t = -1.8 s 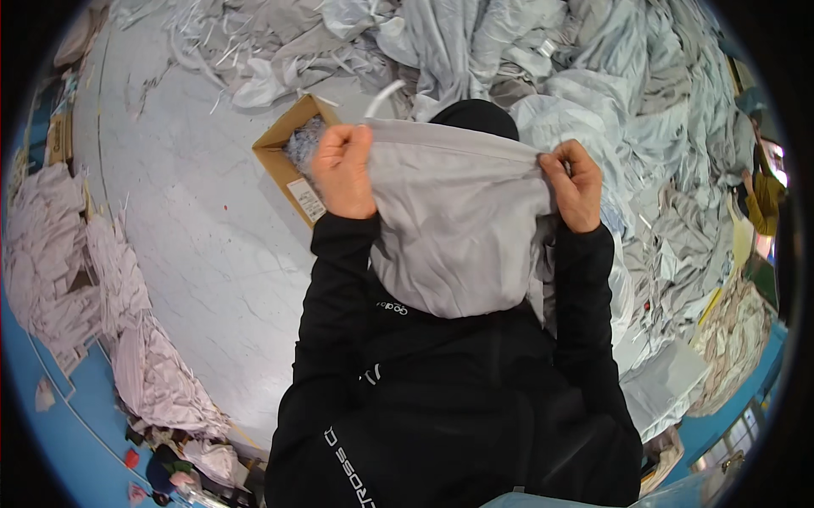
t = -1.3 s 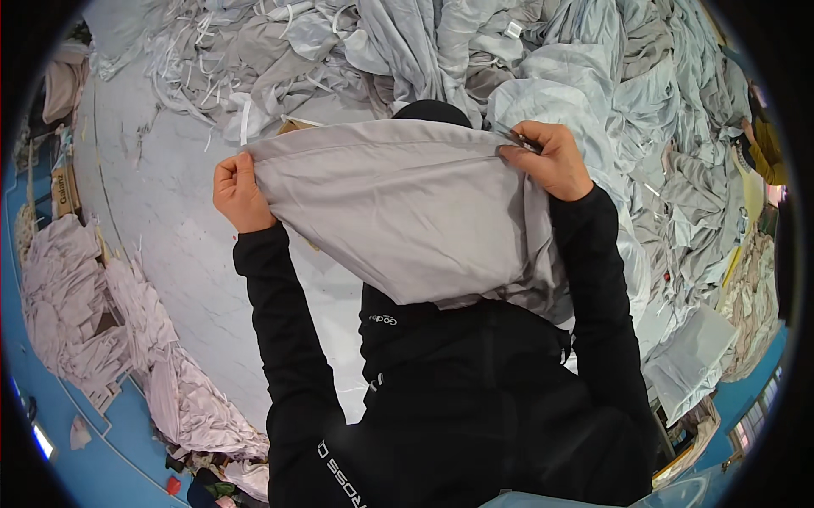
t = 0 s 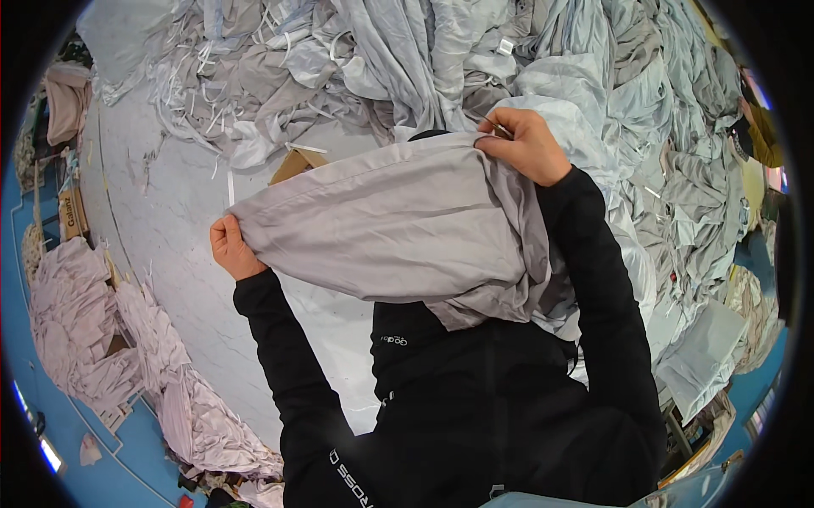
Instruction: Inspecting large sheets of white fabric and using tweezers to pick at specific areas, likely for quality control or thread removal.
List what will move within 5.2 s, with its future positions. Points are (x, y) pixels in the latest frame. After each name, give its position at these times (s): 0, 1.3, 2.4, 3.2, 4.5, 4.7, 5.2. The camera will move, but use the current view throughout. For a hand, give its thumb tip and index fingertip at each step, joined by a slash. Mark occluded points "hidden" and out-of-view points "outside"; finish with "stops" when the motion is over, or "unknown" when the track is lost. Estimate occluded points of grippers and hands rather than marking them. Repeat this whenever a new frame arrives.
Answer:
grey and pale blue fabric cover: (426, 226) (459, 238) (469, 239) (498, 228) (501, 210) (510, 208) (561, 253)
small black thread snips: (500, 132) (585, 180) (618, 179) (636, 159) (633, 159) (637, 169) (625, 196)
left hand: (226, 217)/(233, 220) (281, 243)/(272, 247) (295, 251)/(285, 261) (357, 268)/(357, 260) (290, 258)/(280, 254) (403, 263)/(384, 237) (570, 171)/(597, 147)
right hand: (481, 144)/(487, 138) (575, 168)/(578, 164) (613, 169)/(609, 153) (627, 156)/(628, 143) (624, 156)/(625, 141) (633, 168)/(632, 149) (616, 193)/(628, 184)

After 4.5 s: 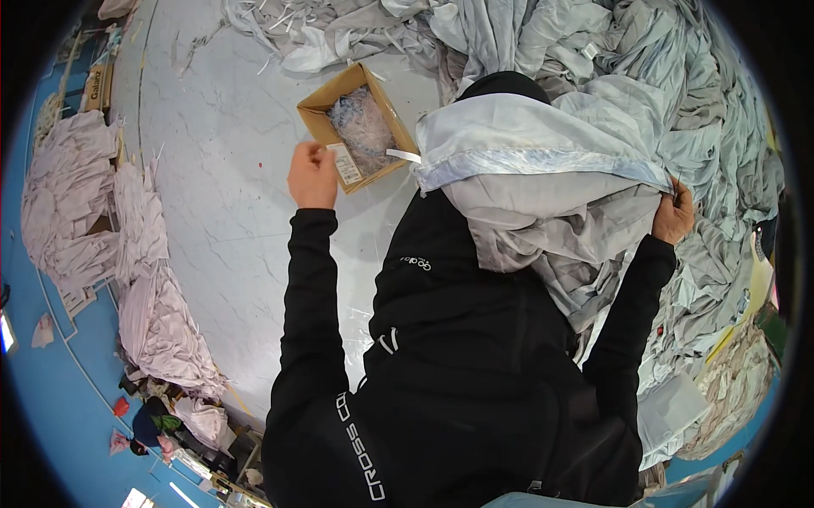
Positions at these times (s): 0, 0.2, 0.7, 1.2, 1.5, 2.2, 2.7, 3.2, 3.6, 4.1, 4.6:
grey and pale blue fabric cover: (541, 190) (553, 188) (608, 228) (576, 177) (536, 152) (519, 171) (519, 168) (516, 167) (511, 164) (545, 172) (554, 174)
small black thread snips: (674, 193) (677, 200) (671, 205) (625, 206) (613, 179) (641, 220) (679, 224) (675, 188) stops
left hand: (327, 153)/(318, 146) (466, 174)/(458, 139) (638, 155)/(666, 144) outside (251, 56)/(265, 42) (281, 125)/(288, 112) (298, 117)/(308, 107) (316, 89)/(324, 86) (316, 87)/(322, 85) (293, 91)/(304, 88) (293, 82)/(301, 81)
right hand: (668, 187)/(672, 175) (673, 199)/(679, 181) (664, 199)/(677, 195) (616, 188)/(616, 180) (603, 179)/(624, 158) (637, 213)/(645, 204) (666, 212)/(670, 205) (660, 179)/(658, 178) stops

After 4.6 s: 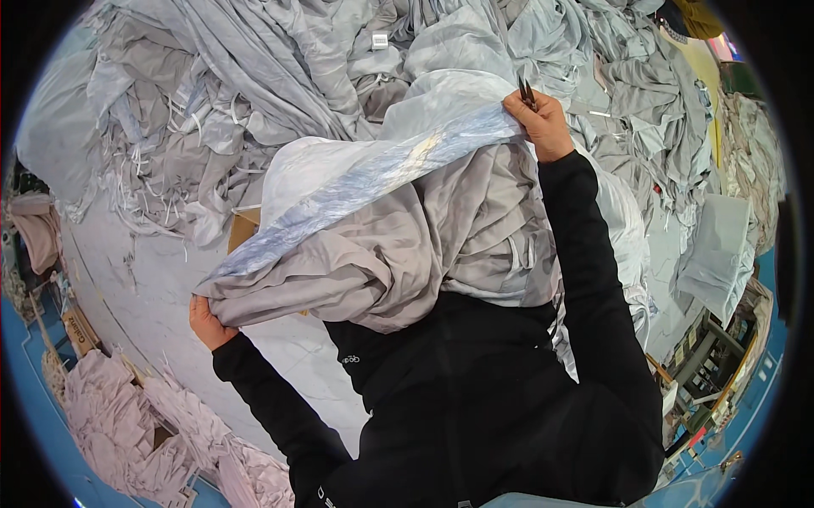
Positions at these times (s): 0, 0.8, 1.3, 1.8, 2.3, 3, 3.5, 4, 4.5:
grey and pale blue fabric cover: (407, 203) (355, 232) (357, 237) (362, 217) (378, 217) (382, 210) (386, 213) (377, 216) (377, 226)
small black thread snips: (528, 97) (397, 270) (466, 105) (464, 88) (442, 106) (440, 112) (442, 113) (387, 143) (336, 187)
left hand: (196, 289)/(202, 281) (172, 291)/(178, 282) (183, 290)/(189, 290) (194, 283)/(199, 286) (226, 269)/(224, 274) (325, 199)/(317, 197) (307, 203)/(306, 204) (307, 208)/(300, 205) (324, 207)/(308, 195)
right hand: (505, 98)/(505, 105) (393, 272)/(382, 251) (442, 120)/(440, 123) (444, 103)/(441, 108) (419, 121)/(420, 123) (414, 123)/(416, 130) (416, 125)/(418, 130) (383, 154)/(380, 122) (346, 194)/(329, 173)

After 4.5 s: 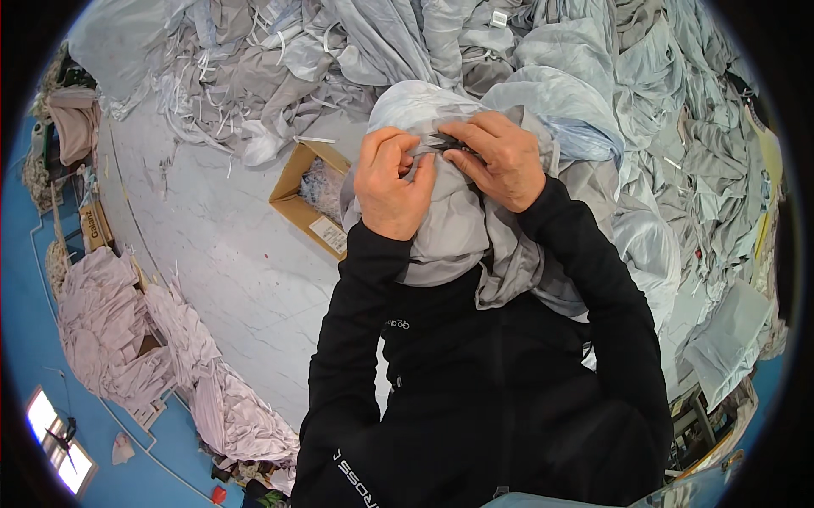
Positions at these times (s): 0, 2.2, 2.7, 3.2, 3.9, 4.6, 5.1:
grey and pale blue fabric cover: (477, 197) hidden (470, 197) (450, 178) (503, 188) (511, 189) (561, 240)
small black thread snips: (448, 144) (445, 144) (465, 129) (495, 114) (575, 227) (544, 231) (621, 307)
right hand: (454, 154)/(447, 128) (456, 151)/(447, 131) (467, 141)/(461, 119) (498, 118)/(485, 110) (557, 221)/(570, 199) (527, 230)/(536, 222) (599, 311)/(608, 302)

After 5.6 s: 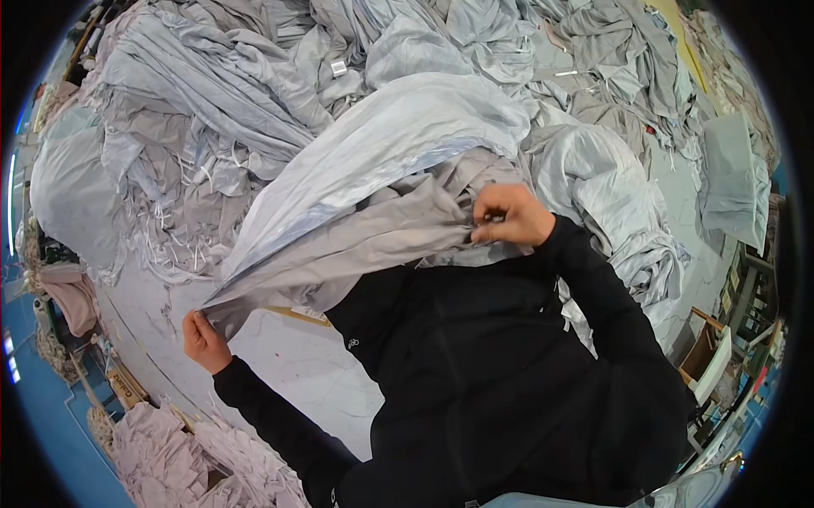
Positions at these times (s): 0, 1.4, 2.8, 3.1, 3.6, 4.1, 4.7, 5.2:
grey and pale blue fabric cover: (394, 190) (402, 182) (408, 178) (409, 179) (409, 181) (410, 179) (410, 178) (418, 176)
small black thread snips: (491, 218) (497, 162) (486, 155) (482, 159) (481, 163) (503, 149) (486, 154) (584, 242)
left hand: (196, 311)/(199, 311) (457, 163)/(466, 167) (455, 166)/(463, 162) (458, 171)/(463, 165) (462, 175)/(460, 172) (462, 169)/(469, 169) (458, 168)/(466, 168) (445, 168)/(455, 176)
right hand: (481, 226)/(483, 212) (494, 168)/(489, 153) (471, 166)/(470, 158) (472, 169)/(469, 156) (472, 165)/(475, 156) (492, 155)/(493, 155) (474, 163)/(474, 159) (578, 239)/(584, 242)

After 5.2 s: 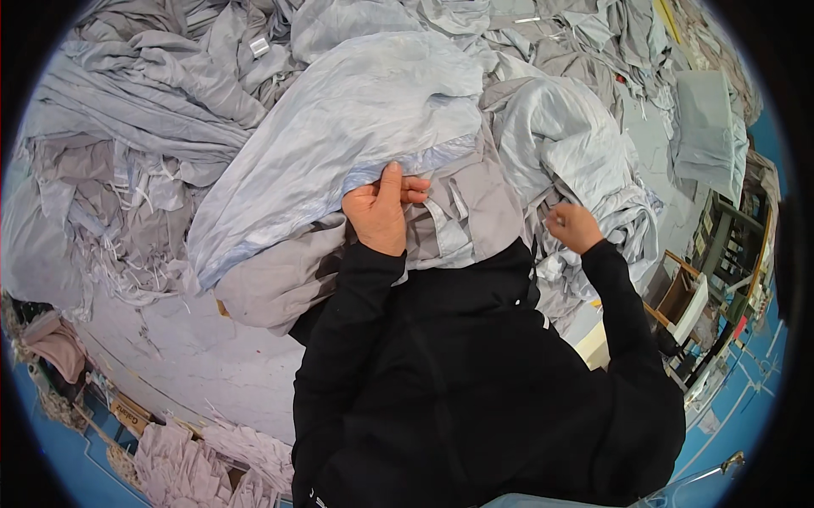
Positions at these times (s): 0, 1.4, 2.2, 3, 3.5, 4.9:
grey and pale blue fabric cover: (362, 178) (358, 170) (333, 205) (350, 177) (350, 178) (337, 189)
small black thread snips: (557, 217) (543, 178) (488, 137) (495, 118) (491, 120) (465, 161)
left hand: (393, 164)/(406, 170) (377, 170)/(406, 190) (424, 173)/(426, 175) (204, 253)/(204, 232) (166, 300)/(167, 284) (398, 157)/(412, 163)
right hand: (551, 214)/(558, 217) (534, 181)/(529, 172) (480, 137)/(471, 120) (497, 116)/(491, 101) (496, 119)/(488, 105) (455, 161)/(457, 148)

